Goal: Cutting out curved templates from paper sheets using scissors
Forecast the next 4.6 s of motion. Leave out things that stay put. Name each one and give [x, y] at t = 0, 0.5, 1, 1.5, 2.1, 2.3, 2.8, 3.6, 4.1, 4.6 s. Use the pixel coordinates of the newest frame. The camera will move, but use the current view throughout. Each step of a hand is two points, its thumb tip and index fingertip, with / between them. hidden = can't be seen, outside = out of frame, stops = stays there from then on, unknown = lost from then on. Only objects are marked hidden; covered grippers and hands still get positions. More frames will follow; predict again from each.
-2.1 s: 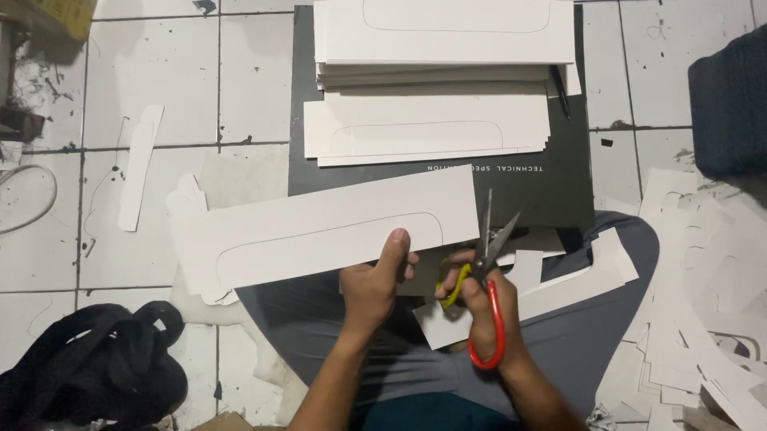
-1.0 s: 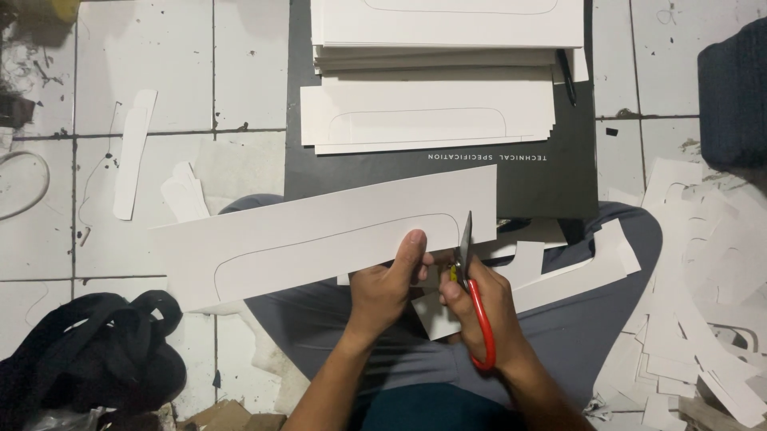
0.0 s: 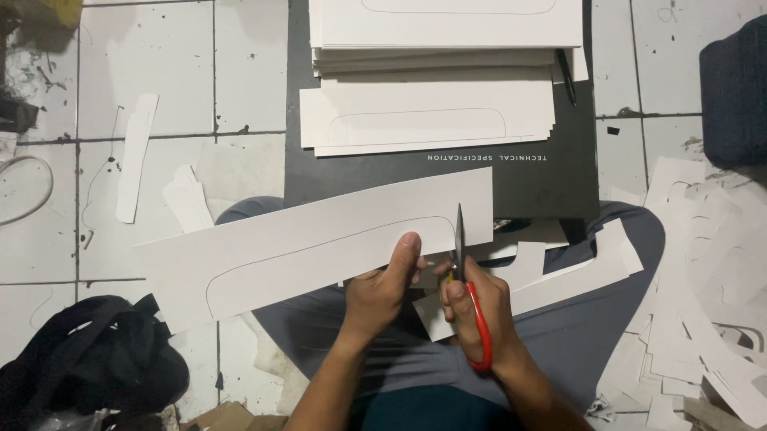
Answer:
scissors with red and yellow handles: [465, 284] [462, 285] [458, 287] [453, 294] [446, 302] [443, 303] [427, 306] [435, 298] stops
white paper sheet with curved outline: [324, 245] [313, 241] [305, 230] [297, 197] [290, 173] [295, 162] [324, 130] [366, 130] [388, 131] [392, 129]
left hand: [413, 247]/[425, 250] [408, 243]/[420, 268] [403, 250]/[414, 263] [397, 240]/[389, 286] [385, 242]/[365, 288] [387, 247]/[373, 259] [379, 216]/[379, 230] [402, 224]/[397, 242] stops
right hand: [457, 283]/[432, 278] [454, 287]/[431, 287] [453, 292]/[430, 291] [446, 299]/[428, 302] [438, 306]/[423, 312] [434, 308]/[422, 314] [425, 306]/[400, 299] [428, 293]/[411, 301] stops

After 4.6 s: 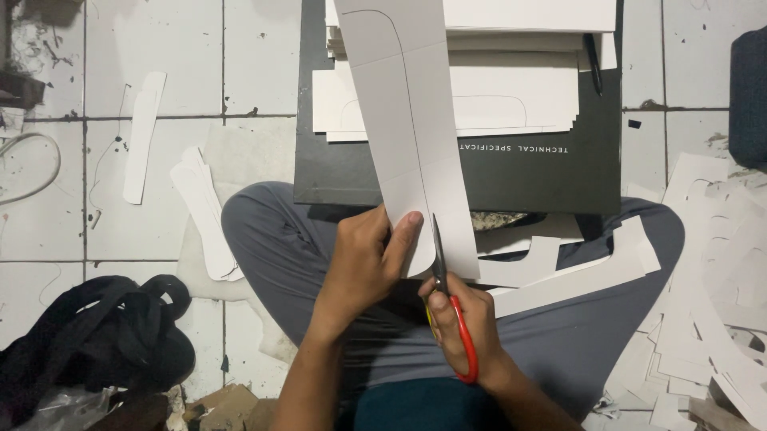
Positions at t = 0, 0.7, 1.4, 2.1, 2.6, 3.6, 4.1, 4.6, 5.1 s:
scissors with red and yellow handles: [445, 293] [444, 294] [462, 288] [465, 292] [455, 307] [466, 309] [462, 317] [464, 304] [464, 305]
white paper sheet with curved outline: [407, 117] [410, 119] [439, 155] [439, 159] [407, 183] [434, 216] [421, 240] [440, 261] [435, 260]
left hand: [414, 218]/[404, 235] [416, 219]/[405, 243] [439, 240]/[425, 268] [441, 242]/[428, 270] [395, 199]/[393, 222] [421, 230]/[411, 253] [398, 210]/[397, 231] [418, 230]/[407, 254] [413, 231]/[412, 246]
right hand: [436, 293]/[418, 298] [436, 292]/[424, 305] [443, 287]/[438, 298] [447, 288]/[441, 298] [431, 306]/[433, 312] [429, 310]/[439, 309] [430, 316]/[429, 314] [437, 306]/[442, 314] [431, 310]/[437, 308]

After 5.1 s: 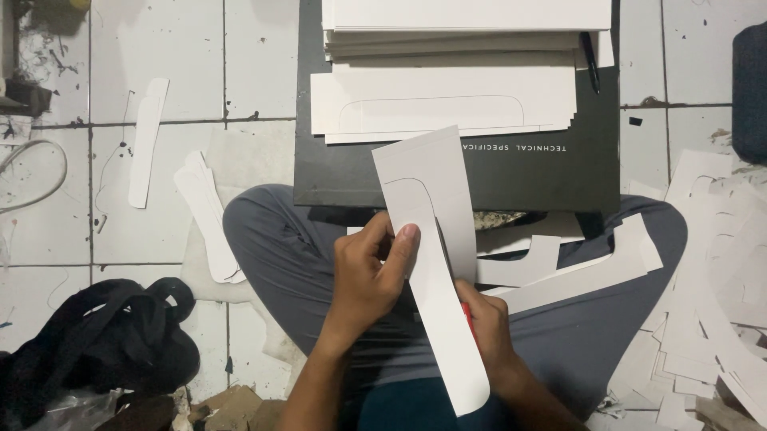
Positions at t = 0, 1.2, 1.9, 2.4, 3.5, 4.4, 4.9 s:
scissors with red and yellow handles: [465, 305] [463, 292] [475, 286] [479, 283] [478, 299] [513, 298] [509, 281]
white paper sheet with curved outline: [434, 260] [442, 293] [446, 299] [443, 298] [395, 304] [462, 297] [431, 262]
left hand: [412, 231]/[411, 246] [425, 229]/[414, 254] [447, 236]/[446, 242] [456, 239]/[436, 263] [445, 251]/[417, 263] [488, 354]/[494, 251] [490, 236]/[480, 248]
right hand: [432, 310]/[438, 309] [430, 293]/[434, 295] [461, 281]/[445, 281] [465, 282]/[454, 290] [464, 294]/[448, 301] [518, 296]/[481, 294] [510, 273]/[481, 263]

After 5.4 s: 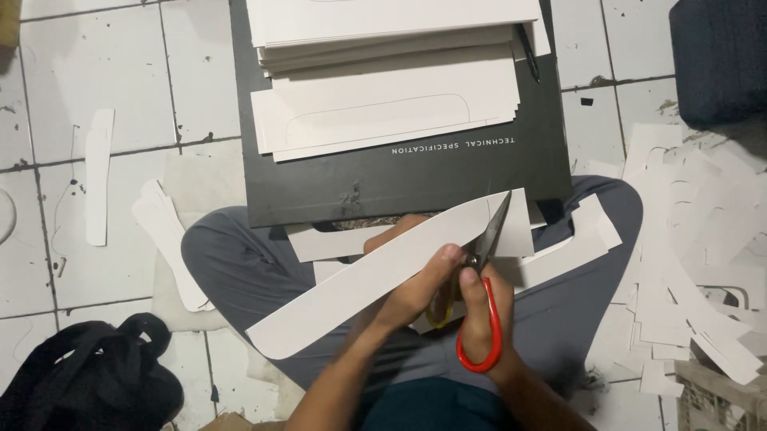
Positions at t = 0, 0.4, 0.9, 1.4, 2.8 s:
scissors with red and yellow handles: [477, 275] [474, 278] [477, 279] [476, 280] [492, 294]
white paper sheet with curved outline: [383, 269] [372, 278] [373, 284] [374, 297] [383, 278]
left hand: [451, 251]/[449, 240] [449, 233]/[446, 259] [453, 240]/[448, 262] [456, 245]/[448, 271] [465, 253]/[448, 273]
right hand: [467, 278]/[447, 275] [467, 283]/[448, 291] [471, 280]/[448, 284] [469, 279]/[451, 287] [483, 289]/[464, 292]

